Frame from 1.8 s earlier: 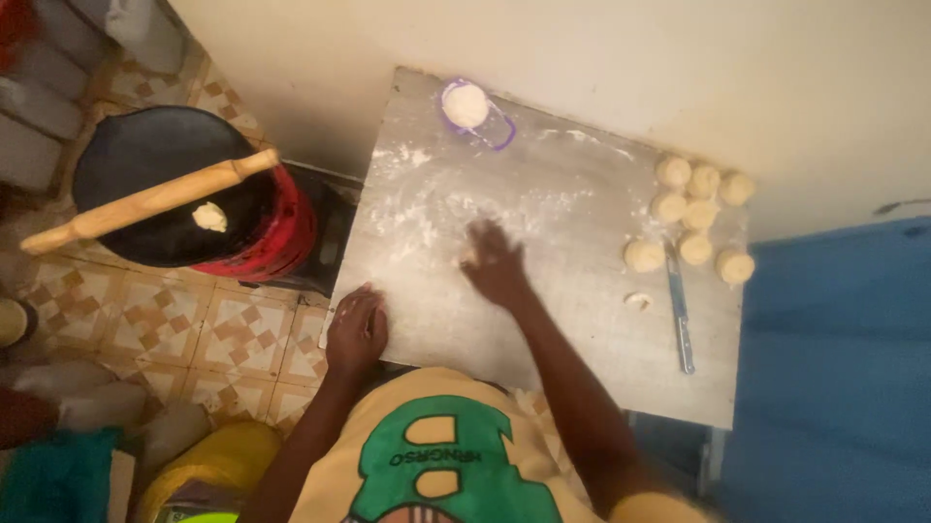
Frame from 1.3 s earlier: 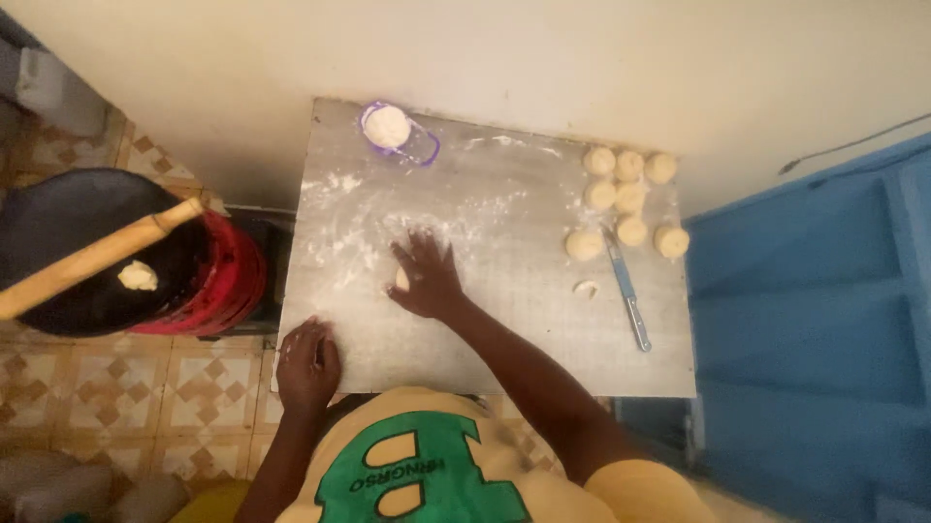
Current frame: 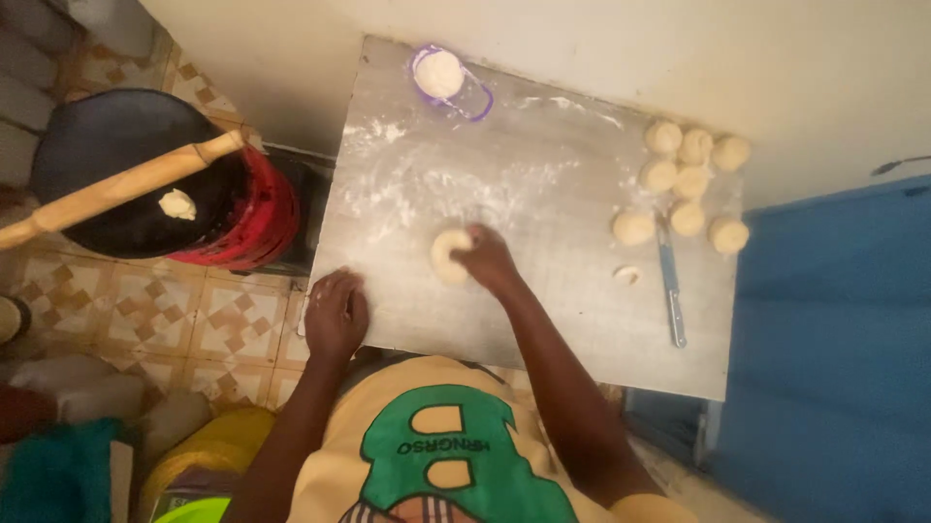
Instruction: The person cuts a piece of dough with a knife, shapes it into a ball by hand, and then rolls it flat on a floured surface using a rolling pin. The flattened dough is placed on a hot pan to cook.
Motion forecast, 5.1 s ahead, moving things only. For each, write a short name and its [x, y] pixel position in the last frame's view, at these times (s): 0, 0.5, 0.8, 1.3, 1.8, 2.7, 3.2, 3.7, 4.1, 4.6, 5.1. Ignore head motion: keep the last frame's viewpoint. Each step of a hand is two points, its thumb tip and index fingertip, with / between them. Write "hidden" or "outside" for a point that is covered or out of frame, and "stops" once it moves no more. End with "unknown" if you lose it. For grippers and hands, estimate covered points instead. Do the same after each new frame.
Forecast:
piece of pale dough: [454, 256] [442, 231] [443, 227] [451, 221] [512, 232] [471, 284] [471, 284] [461, 277] [364, 114] [433, 259] [434, 265]
wooden rolling pin: [116, 190] [116, 190] [116, 190] [116, 190] [116, 190] [116, 190] [113, 191] [133, 190] [121, 207] [315, 298] [420, 272]
long steel knife: [671, 280] [671, 280] [671, 280] [670, 277] [676, 275] [642, 209] [615, 173] stops
left hand: [359, 293]/[360, 285] [364, 289]/[362, 277] [437, 239]/[426, 218] [450, 221]/[431, 211] [502, 248]/[515, 238] [414, 264]/[407, 256] [150, 200]/[120, 158] [92, 218]/[84, 192] [68, 251]/[40, 210] [236, 330]/[235, 299] [378, 284]/[382, 259]
right hand: [446, 260]/[463, 241] [427, 263]/[442, 220] [431, 266]/[440, 218] [659, 329]/[676, 317] [684, 327]/[685, 314] [658, 265]/[664, 256] [509, 270]/[512, 244] [462, 280]/[472, 272] [360, 117]/[359, 113] [431, 315]/[424, 289] [481, 287]/[488, 264]

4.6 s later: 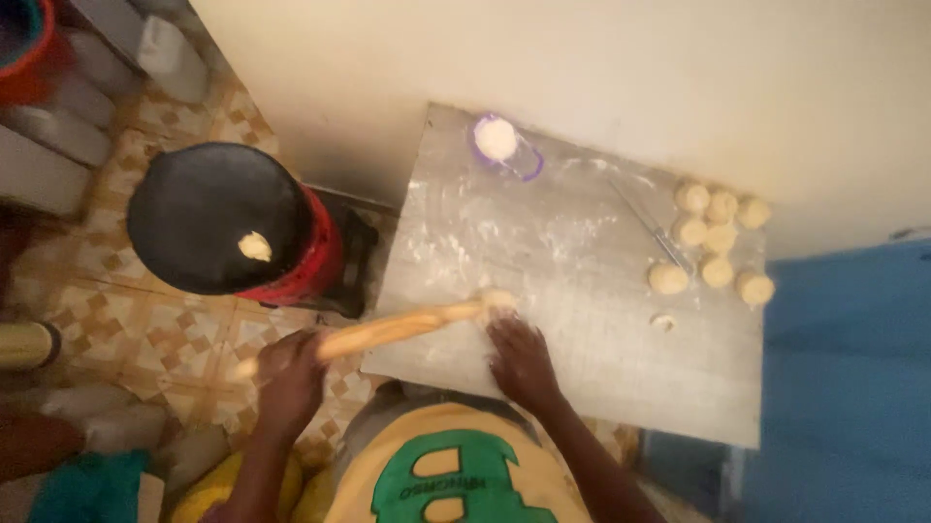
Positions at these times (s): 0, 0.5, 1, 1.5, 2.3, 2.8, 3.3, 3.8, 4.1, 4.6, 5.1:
piece of pale dough: [496, 304] [499, 310] [500, 302] [504, 290] [498, 301] [495, 299] [494, 307] [502, 299] [499, 303] [507, 316] [428, 253]
wooden rolling pin: [371, 336] [474, 314] [474, 300] [480, 288] [487, 318] [484, 307] [482, 327] [490, 318] [478, 316] [597, 318] [593, 315]
left hand: [318, 366]/[320, 337] [450, 327]/[453, 303] [426, 281]/[421, 250] [441, 273]/[431, 232] [444, 314]/[434, 277] [438, 287]/[426, 241] [434, 316]/[422, 274] [438, 318]/[435, 276] [432, 314]/[420, 275] [508, 298]/[500, 288] [441, 256]/[435, 250]
right hand: [494, 356]/[488, 332] [542, 331]/[549, 311] [536, 299]/[544, 275] [540, 292]/[559, 260] [541, 325]/[563, 292] [542, 308]/[556, 270] [539, 334]/[562, 300] [544, 324]/[560, 293] [535, 349]/[545, 326] [614, 370]/[633, 368] [617, 366]/[642, 359]

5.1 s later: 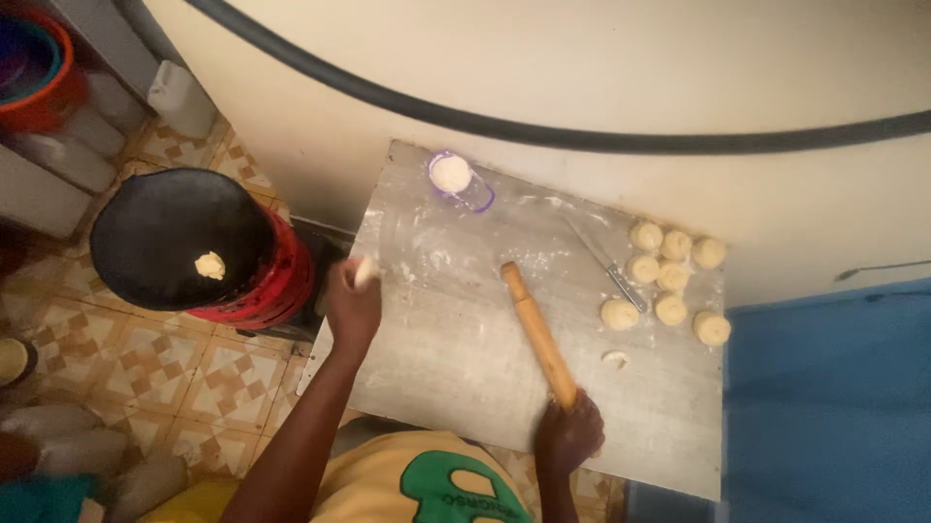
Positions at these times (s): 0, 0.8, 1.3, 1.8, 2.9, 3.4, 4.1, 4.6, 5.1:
piece of pale dough: [362, 272] [451, 343] [454, 319] [450, 320] [457, 316] [457, 316] [458, 316] [454, 318] [457, 309]
wooden rolling pin: [543, 346] [501, 354] [451, 295] [448, 284] [462, 289] [463, 293] [459, 283] [453, 297] [453, 338]
left hand: [377, 276]/[371, 269] [389, 340]/[398, 330] [398, 270]/[396, 240] [399, 243]/[386, 207] [422, 253]/[414, 214] [421, 241]/[423, 214] [414, 232]/[397, 194] [405, 259]/[394, 221] [396, 335]/[394, 297]
right hand: [556, 396]/[581, 390] [533, 402]/[549, 387] [503, 289]/[520, 266] [505, 260]/[520, 236] [521, 269]/[539, 247] [518, 284]/[537, 263] [515, 269]/[532, 241] [508, 288]/[527, 260] [498, 360]/[512, 324]

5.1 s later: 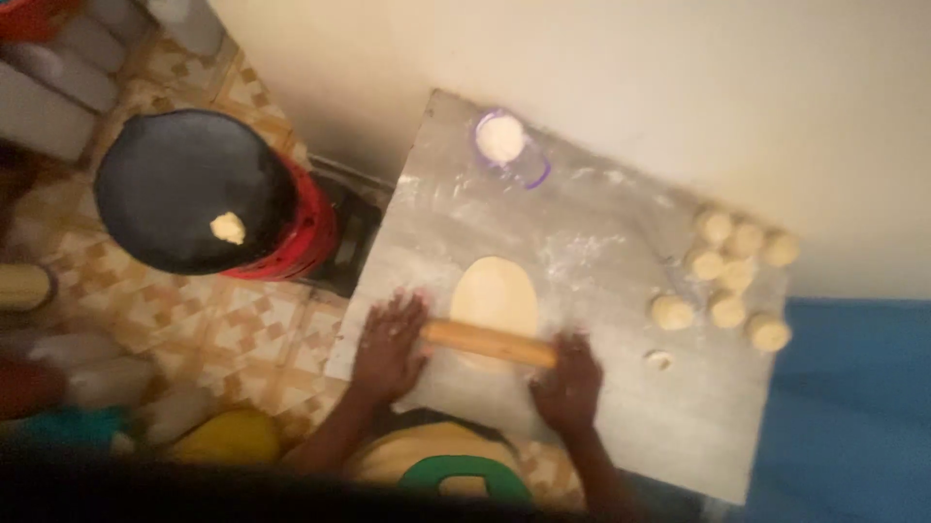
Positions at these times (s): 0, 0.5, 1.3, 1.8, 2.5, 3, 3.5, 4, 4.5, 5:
piece of pale dough: [493, 308] [480, 300] [475, 300] [476, 309] [494, 320] [495, 321] [437, 270] [438, 197] [563, 320] [471, 341]
wooden rolling pin: [487, 343] [475, 319] [459, 334] [472, 267] [565, 326] [594, 344] [602, 346] [597, 346] [614, 347] [465, 374]
left hand: [427, 342]/[427, 298] [420, 313]/[415, 270] [410, 354]/[399, 311] [426, 226]/[413, 183] [480, 279]/[477, 243] [500, 281]/[492, 269] [430, 239]/[424, 231] [483, 195]/[478, 185] [530, 356]/[536, 345] [394, 336]/[404, 326]
right hand: [531, 365]/[551, 329] [527, 335]/[546, 302] [515, 364]/[537, 321] [535, 233]/[555, 207] [580, 384]/[604, 376] [602, 406]/[629, 403] [608, 407]/[636, 404] [603, 408]/[633, 407] [609, 408]/[639, 413] [509, 418]/[530, 397]

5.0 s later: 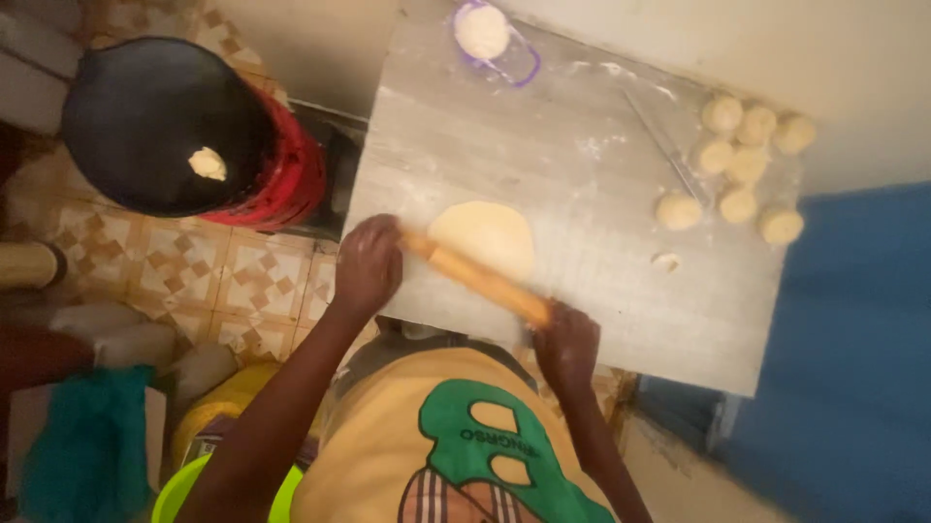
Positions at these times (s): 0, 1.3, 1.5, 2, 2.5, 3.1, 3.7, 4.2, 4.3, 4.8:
piece of pale dough: [483, 244] [477, 219] [473, 233] [476, 221] [467, 219] [462, 221] [469, 224] [470, 223] [471, 229] [474, 220]
wooden rolling pin: [480, 279] [460, 276] [469, 223] [469, 259] [458, 206] [463, 143] [469, 155] [467, 226] [471, 204] [464, 283]
left hand: [404, 245]/[413, 235] [399, 300]/[389, 255] [408, 196]/[392, 152] [409, 274]/[394, 237] [404, 200]/[386, 154] [397, 74]/[364, 30] [406, 106]/[378, 63] [409, 226]/[388, 187] [410, 179]/[394, 136] [408, 315]/[396, 273]
right hand: [528, 321]/[548, 298] [514, 327]/[537, 282] [535, 215]/[551, 181] [526, 281]/[551, 240] [528, 201]/[538, 171] [545, 90]/[565, 55] [533, 110]/[550, 79] [541, 240]/[554, 213] [536, 191]/[554, 157] [531, 322]/[540, 286]

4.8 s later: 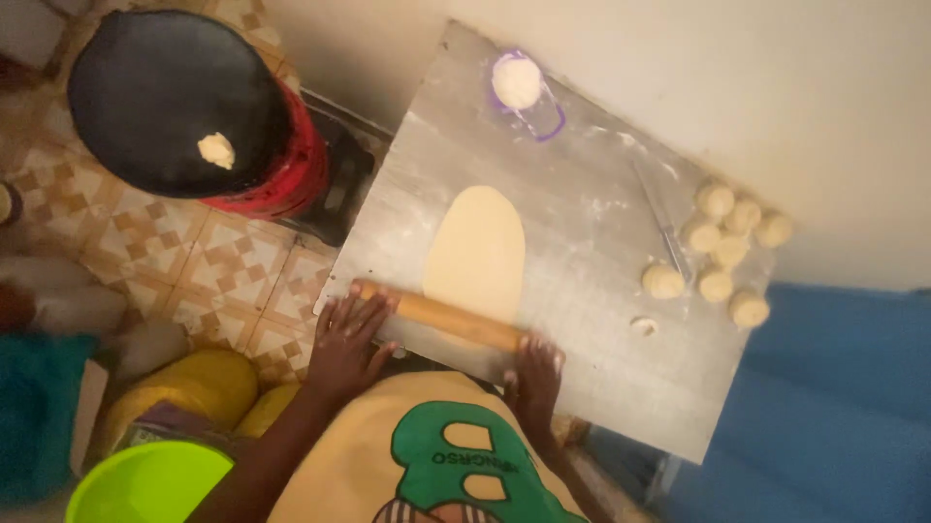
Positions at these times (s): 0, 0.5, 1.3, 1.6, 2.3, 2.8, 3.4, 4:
piece of pale dough: [476, 261] [479, 269] [476, 274] [482, 285] [538, 206] [509, 296] [479, 293] [478, 286]
wooden rolling pin: [455, 321] [464, 310] [611, 319] [614, 317] [638, 333] [624, 331] [625, 335] [621, 329]
left hand: [395, 345]/[392, 301] [398, 292]/[404, 268] [487, 221]/[476, 216] [495, 239]/[486, 232] [571, 243]/[567, 220] [454, 299]/[463, 295] [414, 274]/[420, 264] [418, 278]/[412, 273]
right hand: [511, 368]/[526, 335] [522, 337]/[536, 310] [594, 383]/[618, 385] [598, 383]/[626, 385] [619, 399]/[639, 401] [609, 396]/[633, 399] [614, 400]/[632, 404] [604, 395]/[629, 396]

